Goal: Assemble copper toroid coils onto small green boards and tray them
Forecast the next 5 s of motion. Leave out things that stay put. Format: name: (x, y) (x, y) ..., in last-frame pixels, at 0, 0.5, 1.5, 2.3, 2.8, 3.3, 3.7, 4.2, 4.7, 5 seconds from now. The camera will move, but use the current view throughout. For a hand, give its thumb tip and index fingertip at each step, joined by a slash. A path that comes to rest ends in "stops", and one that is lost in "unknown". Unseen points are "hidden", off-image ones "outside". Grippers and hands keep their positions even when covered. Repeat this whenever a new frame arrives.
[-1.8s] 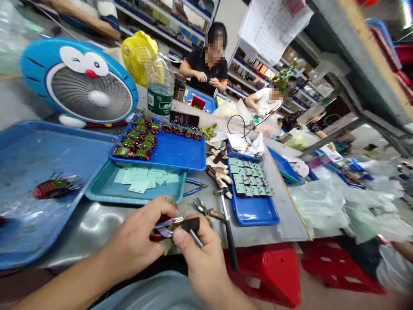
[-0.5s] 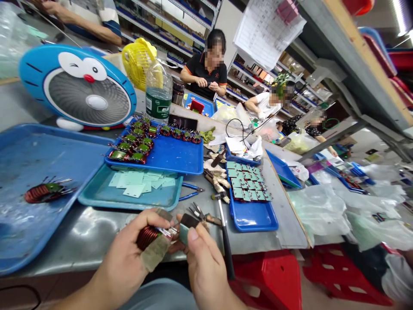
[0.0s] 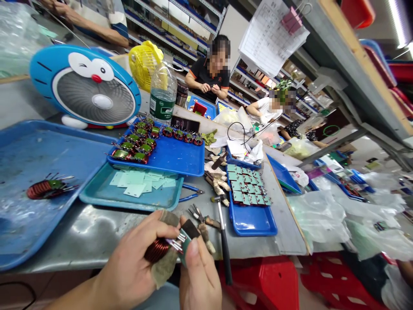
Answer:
copper toroid coil: (159, 247) (153, 255) (154, 261) (151, 269) (159, 259) (164, 251) (166, 244) (165, 236) (170, 238) (172, 240)
small green board: (185, 247) (181, 259) (183, 264) (179, 263) (182, 255) (184, 248) (183, 242) (181, 236) (185, 236) (186, 238)
left hand: (183, 251)/(180, 239) (177, 261)/(174, 242) (170, 267)/(175, 248) (173, 274)/(174, 256) (167, 257)/(176, 244) (169, 250)/(179, 236) (176, 243)/(179, 233) (176, 237)/(177, 227) (177, 235)/(180, 231) (172, 239)/(181, 233)
right hand: (192, 246)/(183, 229) (180, 288)/(185, 232) (183, 294)/(184, 236) outside/(183, 238) (173, 291)/(185, 234) (174, 275)/(186, 229) (177, 264)/(185, 227) (174, 255)/(182, 225) (181, 252)/(184, 226) (183, 251)/(185, 226)

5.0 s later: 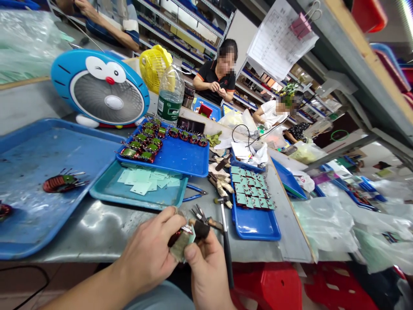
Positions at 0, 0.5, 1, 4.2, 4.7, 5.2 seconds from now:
copper toroid coil: (176, 238) (177, 241) hidden hidden (168, 264) (169, 264)
small green board: (190, 237) (192, 238) (189, 239) (189, 261) stops
left hand: (176, 237)/(185, 231) (180, 238)/(187, 234) (168, 244)/(197, 220) unknown
right hand: (187, 249)/(189, 225) (189, 251)/(189, 226) (185, 250)/(187, 225) (173, 298)/(196, 239) (175, 303)/(185, 240) (183, 301)/(189, 240)

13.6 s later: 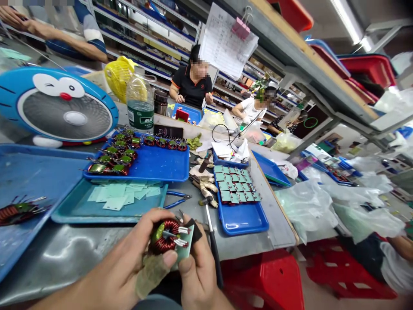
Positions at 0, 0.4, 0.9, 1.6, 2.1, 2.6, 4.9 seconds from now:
copper toroid coil: (166, 237) (170, 247) (169, 248) (166, 247) (167, 246) (169, 246) (117, 214)
small green board: (185, 242) (190, 241) (188, 245) (179, 265) (179, 262) (180, 259) (131, 195)
left hand: (169, 253)/(174, 218) (169, 266)/(184, 240) (174, 262)/(184, 236) (185, 243)/(181, 255) (178, 241)/(180, 241) (170, 246)/(181, 221) (131, 183)/(141, 182)
right hand: (182, 266)/(187, 220) (188, 268)/(191, 224) (183, 275)/(190, 227) (165, 297)/(190, 242) (164, 297)/(184, 239) (160, 288)/(178, 234) unknown

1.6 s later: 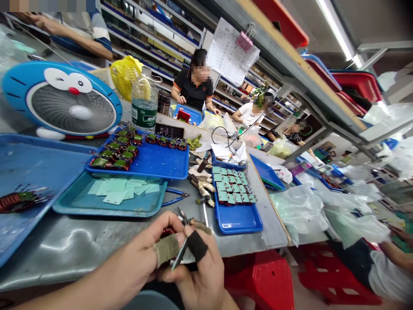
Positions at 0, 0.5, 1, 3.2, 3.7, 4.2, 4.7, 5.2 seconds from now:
copper toroid coil: (168, 236) (168, 236) (170, 236) (122, 203) (125, 202) (121, 195) (120, 197) (115, 200)
small green board: (180, 252) (180, 250) (180, 248) (136, 187) (138, 186) (131, 179) (131, 182) (123, 182)
left hand: (186, 232)/(181, 245) (179, 231)/(180, 233) (171, 236)/(181, 215) (136, 176)/(145, 176) (137, 174)/(145, 175) (119, 169)/(136, 170) (120, 173)/(132, 176) (116, 171)/(137, 177)
right hand: (166, 281)/(191, 230) (166, 279)/(186, 227) (162, 272)/(181, 223) unknown

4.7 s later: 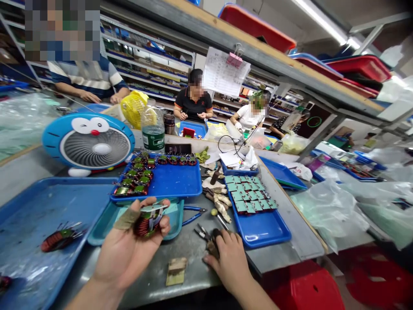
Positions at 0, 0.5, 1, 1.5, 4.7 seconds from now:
copper toroid coil: (146, 224) (143, 227) (145, 236) (146, 243) (145, 225)
small green board: (154, 208) (147, 209) (149, 217) (149, 222) (156, 210)
pliers with wrapped handles: (209, 242) (212, 249) (179, 235) (181, 238) (195, 241)
left hand: (144, 201)/(153, 202) (140, 200)/(158, 202) (140, 220)/(151, 206) (141, 223)/(151, 209) (153, 201)/(156, 199)
right hand: (208, 253)/(212, 244) (215, 253)/(205, 239) (193, 257)/(190, 257) (195, 252)/(194, 251) unknown

